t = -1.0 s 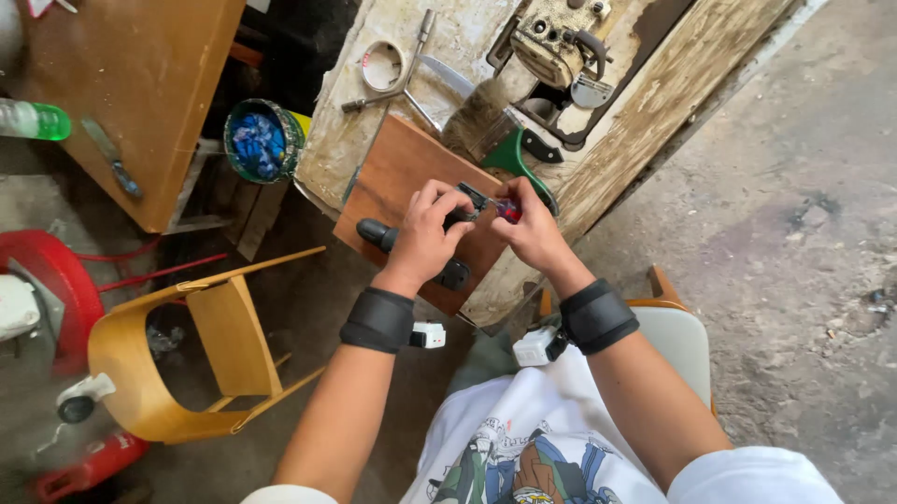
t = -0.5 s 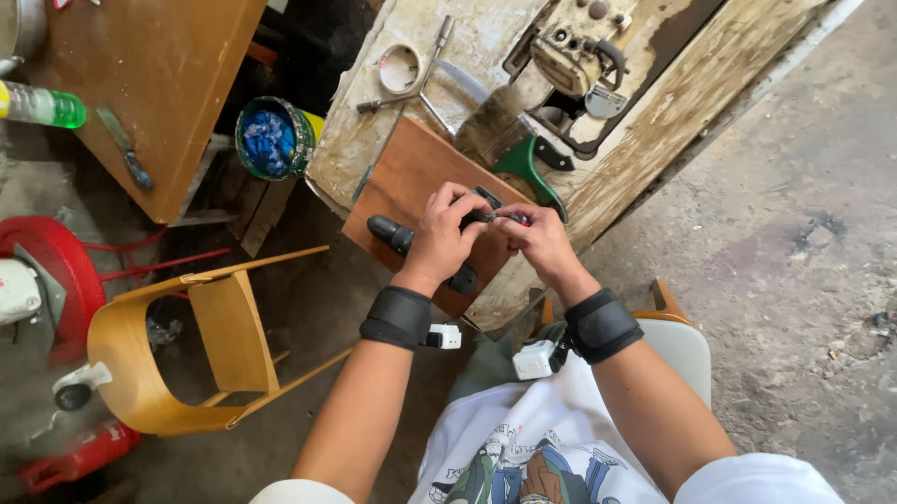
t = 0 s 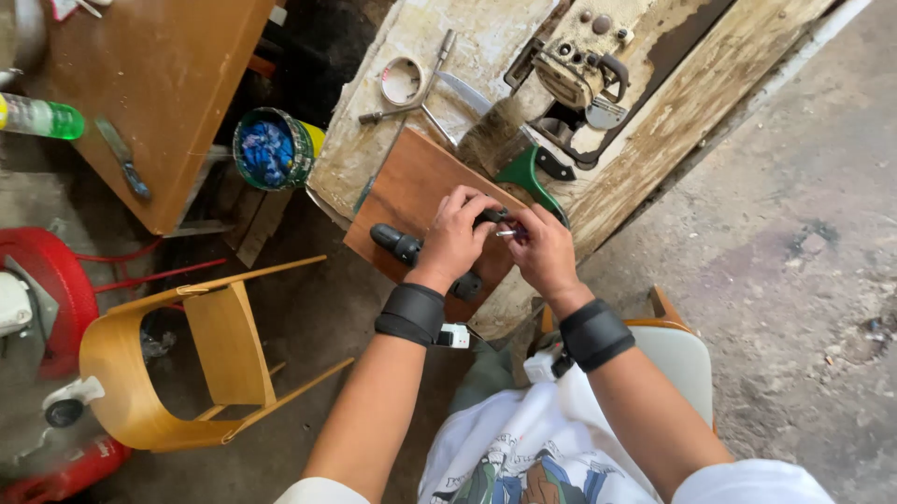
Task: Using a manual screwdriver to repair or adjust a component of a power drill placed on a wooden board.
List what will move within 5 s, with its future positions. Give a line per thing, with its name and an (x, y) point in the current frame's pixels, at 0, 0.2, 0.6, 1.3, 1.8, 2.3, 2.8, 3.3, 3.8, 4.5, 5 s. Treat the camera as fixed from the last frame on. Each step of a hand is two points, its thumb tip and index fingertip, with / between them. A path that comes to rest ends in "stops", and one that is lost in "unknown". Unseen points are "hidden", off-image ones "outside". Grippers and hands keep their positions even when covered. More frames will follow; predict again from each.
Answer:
dark grey cordless power drill: (447, 253) (446, 258) (413, 261) (381, 287) (381, 287) (368, 289) (392, 273) (379, 257) (377, 266) (386, 259) (410, 257)
short red-handled screwdriver: (516, 234) (512, 236) (510, 238) (627, 275) (633, 254) (546, 251) (480, 285) (480, 274) (485, 261) (466, 244) (470, 264)
left hand: (491, 226)/(496, 207) (489, 227)/(494, 207) (478, 241)/(478, 230) (383, 93)/(386, 92) (334, 123)/(334, 110) (379, 287)/(351, 260) (437, 294)/(419, 239) (429, 258)/(381, 237) (427, 262)/(390, 240) (437, 240)/(421, 218) (455, 250)/(452, 232)
right hand: (506, 233)/(511, 217) (503, 234)/(508, 220) (490, 237)/(499, 229) (603, 266)/(605, 267) (606, 247)/(621, 243) (533, 256)/(534, 244) (472, 294)/(479, 276) (470, 280)/(477, 266) (473, 267)/(482, 253) (460, 251)/(464, 238) (463, 271)/(468, 257)

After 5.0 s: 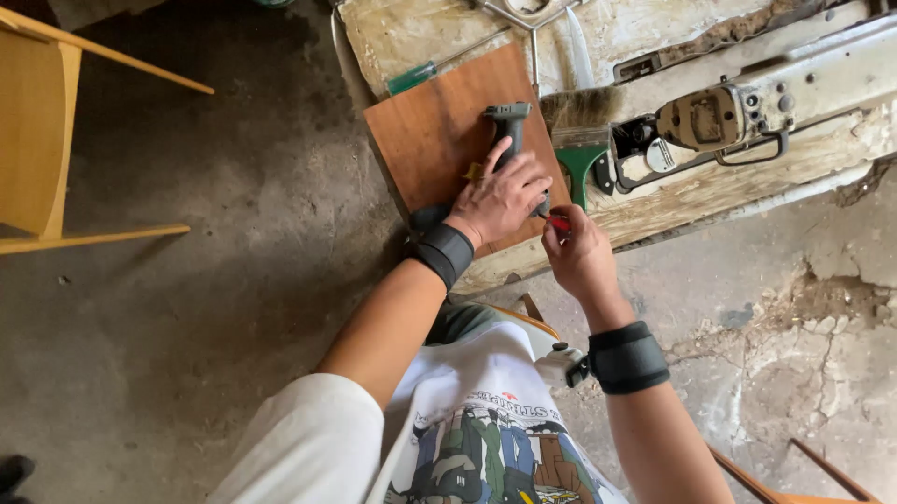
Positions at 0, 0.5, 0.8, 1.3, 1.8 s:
short red-handled screwdriver: (556, 223) (552, 227) (555, 223) (560, 235) (570, 240)
left hand: (541, 201)/(546, 182) (531, 193)/(524, 184) (531, 192)/(525, 183) (533, 197)/(532, 186) (545, 197)/(531, 148)
right hand: (546, 226)/(555, 215) (537, 223)/(551, 220) (539, 215)/(549, 221) (562, 244)/(567, 235) (559, 243)/(564, 227)

